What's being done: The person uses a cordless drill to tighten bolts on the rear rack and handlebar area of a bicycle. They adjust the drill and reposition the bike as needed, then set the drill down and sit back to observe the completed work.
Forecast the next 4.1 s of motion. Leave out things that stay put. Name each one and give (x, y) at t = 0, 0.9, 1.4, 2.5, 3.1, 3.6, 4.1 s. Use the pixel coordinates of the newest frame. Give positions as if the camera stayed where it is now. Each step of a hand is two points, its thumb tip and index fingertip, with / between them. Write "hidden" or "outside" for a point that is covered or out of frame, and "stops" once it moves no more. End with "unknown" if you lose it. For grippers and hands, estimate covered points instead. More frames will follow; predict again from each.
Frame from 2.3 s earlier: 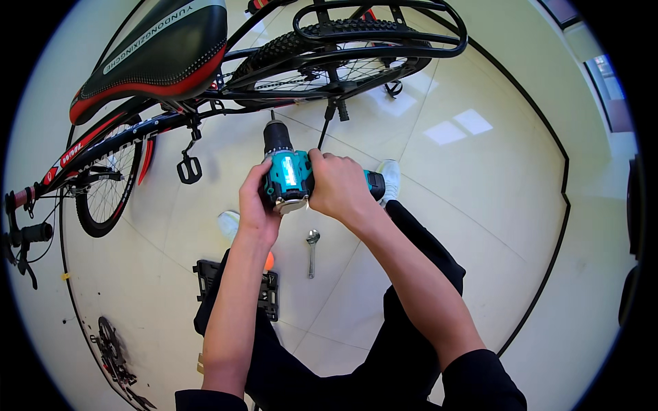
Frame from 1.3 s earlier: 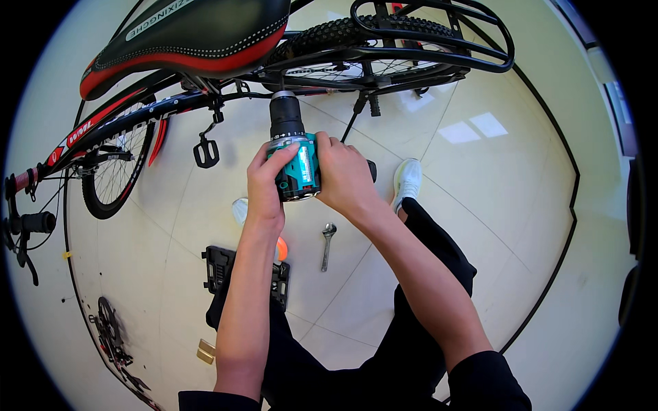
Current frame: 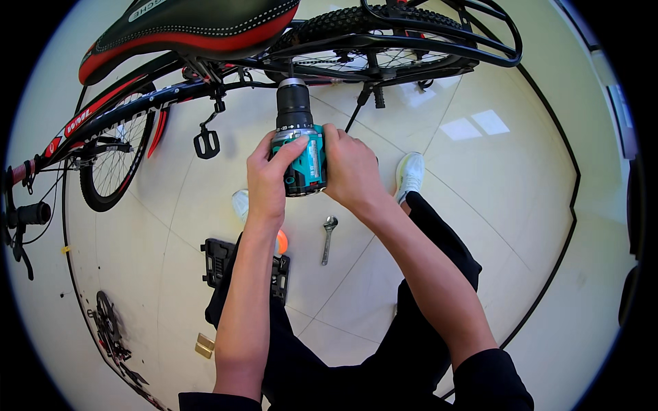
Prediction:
teal and black cordless drill: (303, 156) (300, 148) (298, 148) (293, 146) (289, 149) stops
left hand: (301, 139)/(300, 134) (257, 120)/(296, 129) (283, 181)/(329, 174) (292, 180)/(328, 167) (285, 180)/(322, 163) (285, 185)/(319, 178) (286, 187)/(322, 170)

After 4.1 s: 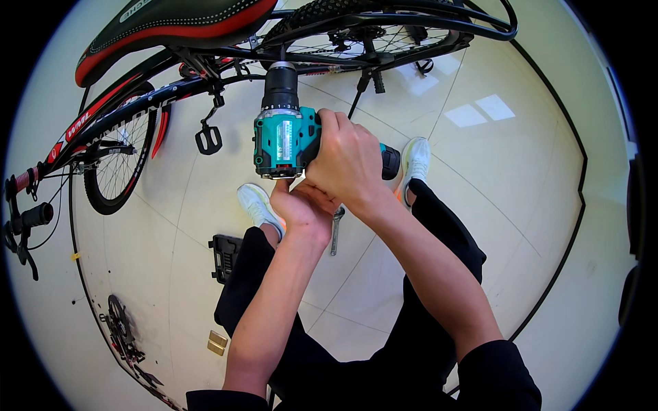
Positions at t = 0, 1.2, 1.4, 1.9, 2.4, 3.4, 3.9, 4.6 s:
teal and black cordless drill: (287, 138) (287, 137) (286, 137) (283, 133) (272, 132) (273, 132) (269, 135) (275, 134)
left hand: (288, 174)/(324, 156) (283, 171)/(322, 162) (284, 175)/(320, 158) (282, 166)/(324, 156) (276, 166)/(316, 150) (278, 168)/(315, 153) (277, 169)/(312, 153) (292, 164)/(321, 144)
right hand: (325, 152)/(323, 120) (324, 153)/(325, 131) (323, 151)/(324, 129) (321, 150)/(318, 126) (312, 146)/(306, 120) (312, 146)/(310, 126) (309, 149)/(306, 129) (316, 141)/(311, 121)

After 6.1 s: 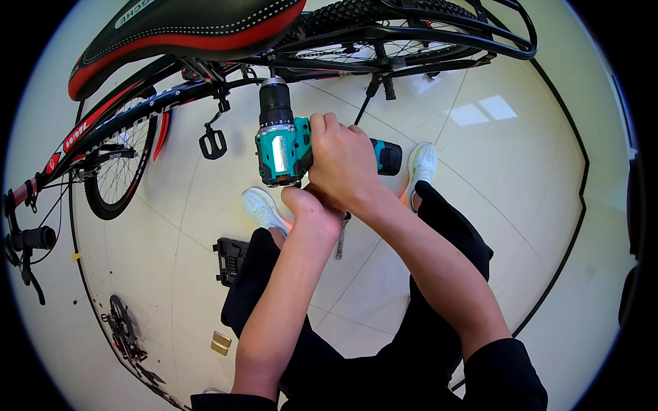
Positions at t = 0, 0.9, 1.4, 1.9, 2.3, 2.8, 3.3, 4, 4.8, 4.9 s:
left hand: (296, 173)/(323, 148) (296, 173)/(318, 150) (295, 174)/(317, 150) stops

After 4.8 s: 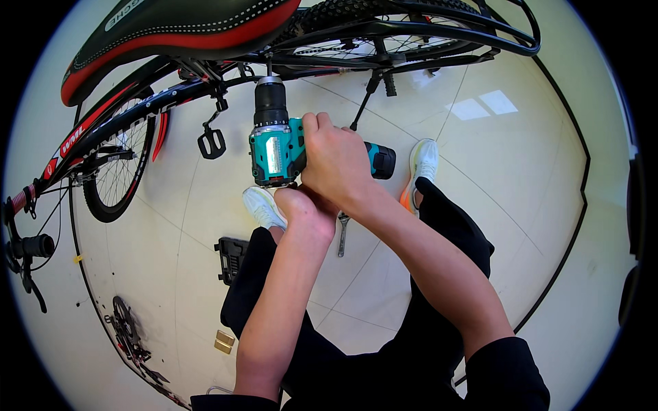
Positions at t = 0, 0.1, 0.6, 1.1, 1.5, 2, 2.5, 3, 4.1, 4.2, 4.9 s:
teal and black cordless drill: (279, 147) (279, 147) (277, 146) (275, 160) (284, 158) (279, 150) (282, 151) (280, 147) stops
right hand: (319, 162)/(313, 136) (319, 162)/(313, 137) (321, 158)/(314, 137) (318, 172)/(312, 153) (326, 172)/(321, 153) (322, 163)/(317, 146) (324, 164)/(319, 146) (323, 161)/(319, 143) (324, 156)/(318, 136) stops

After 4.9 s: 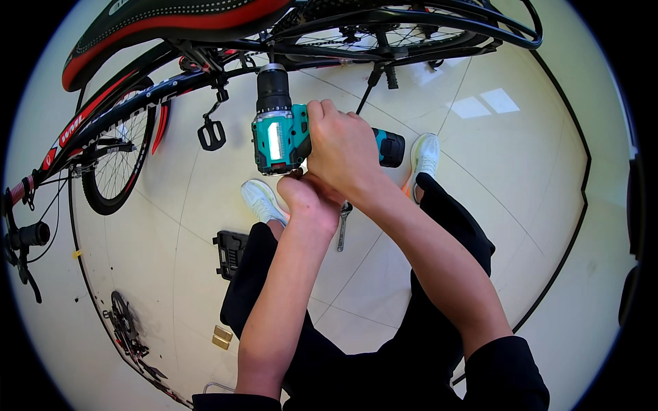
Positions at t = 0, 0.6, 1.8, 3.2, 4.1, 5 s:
teal and black cordless drill: (282, 135) (279, 134) (285, 135) (297, 135) (377, 131) (369, 135)
left hand: (298, 165)/(320, 141) (294, 166)/(314, 148) (300, 158)/(322, 136) (280, 162)/(302, 144) (227, 57)/(267, 50) (283, 81)/(302, 87)
right hand: (325, 146)/(318, 125) (322, 145)/(317, 126) (327, 147)/(320, 122) (338, 150)/(335, 125) (359, 145)/(360, 150) (352, 151)/(352, 155)

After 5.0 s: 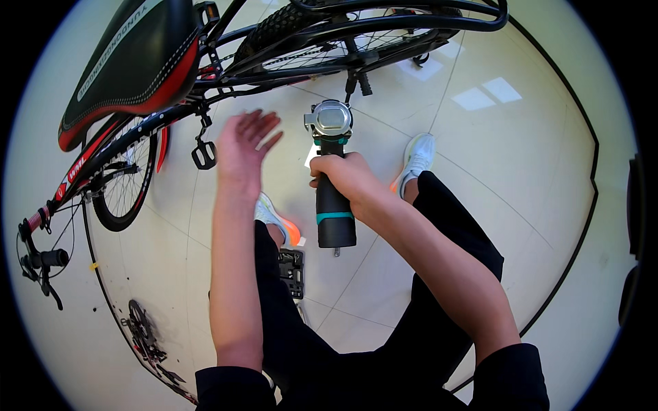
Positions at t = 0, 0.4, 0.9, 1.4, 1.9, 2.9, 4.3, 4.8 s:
teal and black cordless drill: (332, 151) (321, 175) (283, 187) (290, 190) (291, 192) (288, 193) stops
left hand: (242, 112)/(265, 112) (281, 151)/(299, 156) (260, 174)/(275, 175) (264, 171)/(279, 175) (265, 172)/(281, 178) (261, 173)/(278, 178) (258, 177)/(273, 179) (260, 179)/(273, 179)
right hand: (314, 170)/(318, 172) (323, 197)/(335, 190) (300, 206)/(304, 191) (291, 209)/(295, 197) (291, 210)/(295, 200) (288, 211)/(292, 202) stops

